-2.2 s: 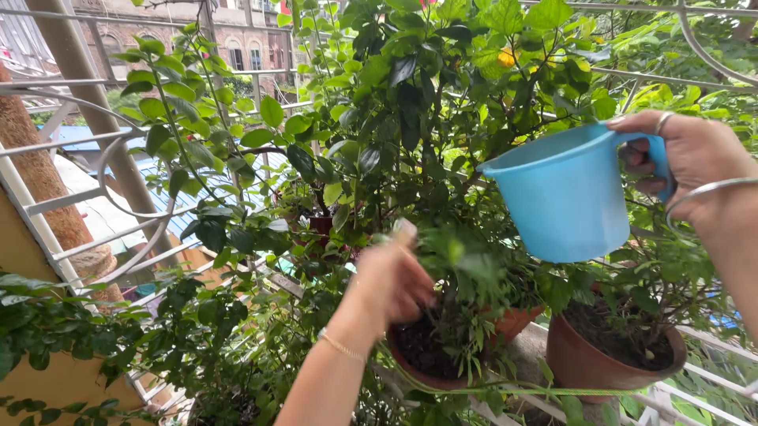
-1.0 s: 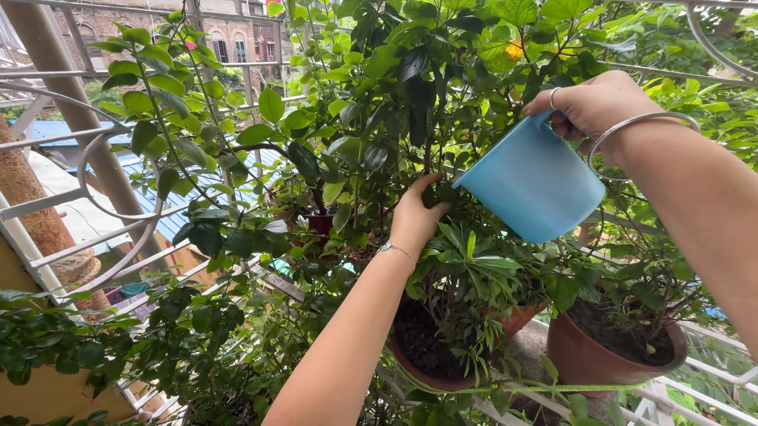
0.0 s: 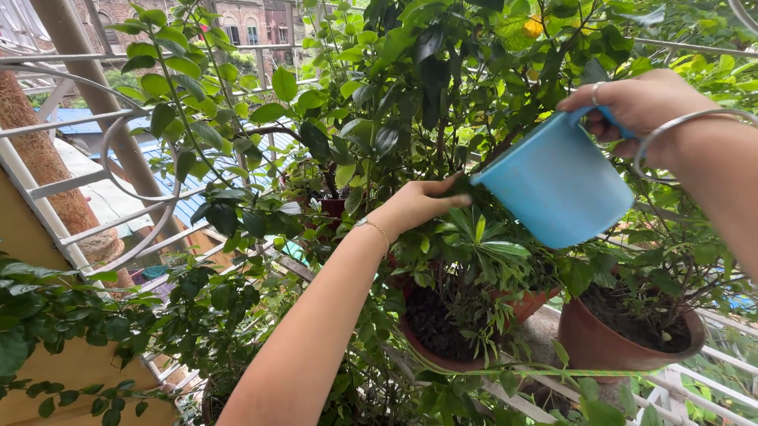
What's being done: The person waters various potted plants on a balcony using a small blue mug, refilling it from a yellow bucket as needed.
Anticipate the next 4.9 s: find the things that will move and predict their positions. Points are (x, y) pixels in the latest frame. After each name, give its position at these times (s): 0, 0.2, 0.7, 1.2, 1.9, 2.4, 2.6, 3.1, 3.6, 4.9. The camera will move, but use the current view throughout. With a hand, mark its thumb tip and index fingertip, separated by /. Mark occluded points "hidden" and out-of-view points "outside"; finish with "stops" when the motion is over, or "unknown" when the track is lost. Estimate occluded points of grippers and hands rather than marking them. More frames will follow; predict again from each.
small blue plastic mug: (554, 182) (563, 191) (566, 195) (581, 321) (395, 404) (310, 364) (285, 342) (248, 302) (240, 291) (234, 290)
left hand: (464, 206)/(450, 181) (453, 214)/(448, 171) (384, 184)/(384, 170) (341, 299)/(345, 291) (329, 422)/(333, 390) (274, 406)/(276, 370) (261, 392)/(259, 367) (215, 339)/(215, 322) (201, 337)/(198, 320) (204, 323)/(204, 325)
right hand: (575, 104)/(571, 111) (577, 111)/(579, 121) (601, 127)/(612, 142) (620, 298)/(628, 315) (440, 407)/(446, 420) (337, 365)/(340, 369) (308, 343)/(315, 347) (258, 290)/(265, 294) (243, 275)/(251, 276) (232, 277)/(246, 275)

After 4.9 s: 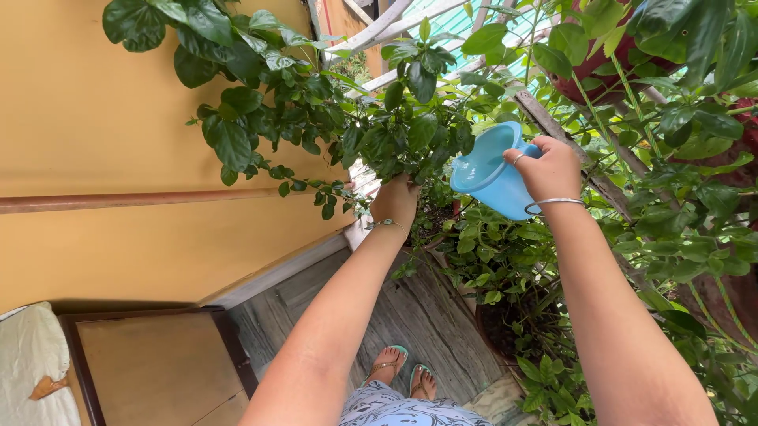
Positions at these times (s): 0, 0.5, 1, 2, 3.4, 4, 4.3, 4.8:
small blue plastic mug: (496, 174) (493, 173) (491, 175) (514, 190) (539, 266) stops
left hand: (417, 184)/(411, 184) (416, 187)/(411, 185) (417, 187)/(411, 188) (417, 195)/(411, 194) (459, 264)/(466, 264) stops
right hand: (506, 156)/(521, 159) (501, 158)/(518, 157) (496, 162)/(516, 159) (553, 182)/(559, 192) (551, 256)/(576, 259) (544, 259)/(565, 261) (543, 262)/(563, 264) (548, 265)/(565, 271)

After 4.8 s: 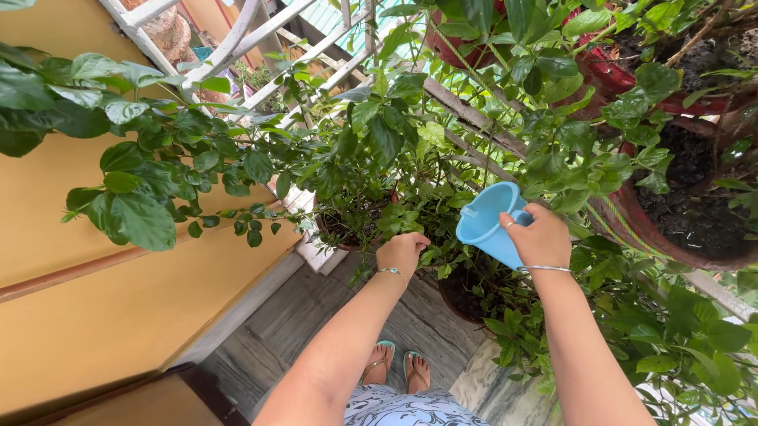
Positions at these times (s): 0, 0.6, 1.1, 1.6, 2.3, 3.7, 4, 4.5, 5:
small blue plastic mug: (495, 225) (543, 271) (562, 301) (562, 289) (564, 287) (583, 316) (667, 366) (714, 316) (694, 264)
left hand: (421, 243)/(426, 243) (436, 239)/(439, 236) (455, 268)/(459, 267) (452, 270)/(457, 269) (447, 272)/(453, 272) (480, 281)/(483, 273) (563, 283)/(562, 277) (578, 233)/(567, 218) (593, 241)/(584, 229)
right hand: (500, 218)/(519, 218) (590, 285)/(593, 291) (584, 298)/(591, 312) (575, 277)/(589, 284) (573, 275)/(589, 281) (626, 348)/(622, 351) (726, 417)/(731, 422) outside (712, 255)/(730, 269)

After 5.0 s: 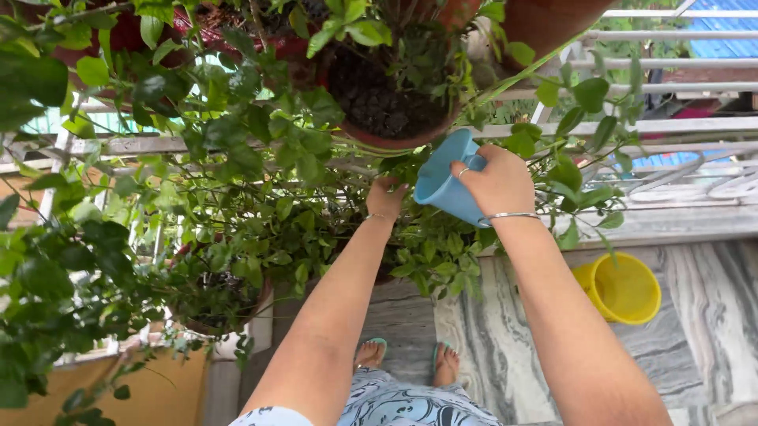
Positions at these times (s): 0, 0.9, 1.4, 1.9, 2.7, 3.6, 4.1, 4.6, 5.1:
small blue plastic mug: (454, 180) (450, 179) (459, 181) (509, 222) (745, 404) (678, 340) (633, 312) (617, 295) (612, 300)
left hand: (406, 186)/(394, 180) (418, 176)/(420, 175) (417, 178)/(415, 178) (387, 230)/(389, 227) (696, 330)/(694, 350) (652, 330)/(646, 316) (596, 325)/(592, 320) (593, 336)/(590, 317) (595, 331)/(599, 319)
right hand: (455, 168)/(478, 162) (447, 171)/(474, 175) (473, 173)/(496, 179) (559, 244)/(561, 247) outside (702, 369)/(699, 372) (642, 326)/(642, 326) (614, 318)/(612, 312) (601, 315)/(602, 310)

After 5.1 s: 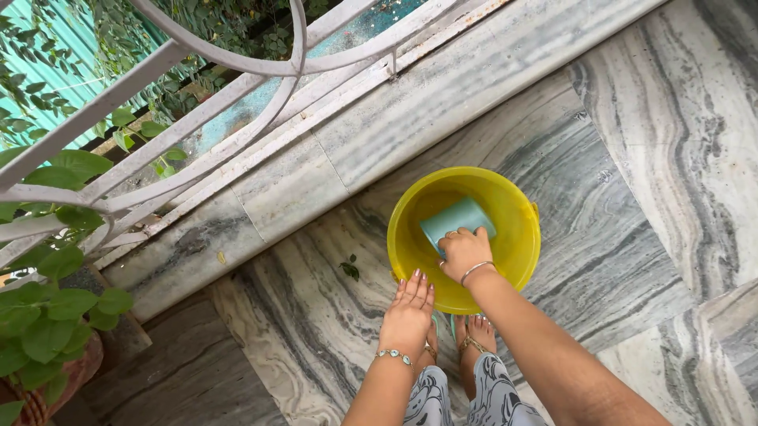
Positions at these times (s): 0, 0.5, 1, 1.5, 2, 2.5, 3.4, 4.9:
small blue plastic mug: (457, 225) (436, 252) (508, 292) outside hidden hidden hidden hidden
left hand: (424, 310)/(429, 283) (424, 327)/(426, 305) (445, 352)/(445, 323) unknown
right hand: (442, 263)/(444, 252) (459, 259)/(469, 255) (569, 310)/(559, 298) outside unknown

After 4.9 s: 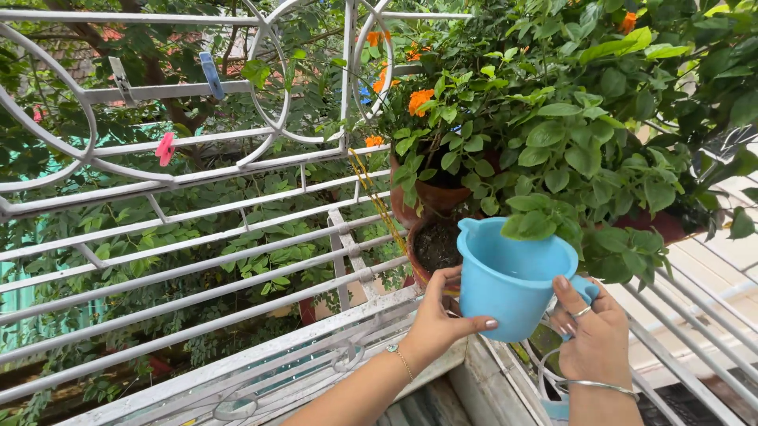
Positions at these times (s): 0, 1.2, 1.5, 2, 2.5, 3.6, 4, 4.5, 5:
small blue plastic mug: (513, 278) (454, 178) (453, 167) (449, 161) (447, 158) (447, 155) (444, 157) (444, 195) (347, 341)
left hand: (492, 324)/(466, 269) (439, 195)/(439, 190) (438, 190)/(441, 180) (437, 186)/(442, 177) (438, 184)/(442, 176) (438, 183)/(442, 175) (435, 184)/(437, 174) (420, 245)/(408, 196) (343, 407)/(309, 350)
right hand: (562, 281)/(570, 286) (467, 137)/(480, 156) (463, 126)/(480, 144) (454, 119)/(474, 135) (450, 117)/(473, 132) (445, 119)/(469, 131) (448, 118)/(470, 134) (482, 196)/(489, 206) (390, 343)/(397, 340)

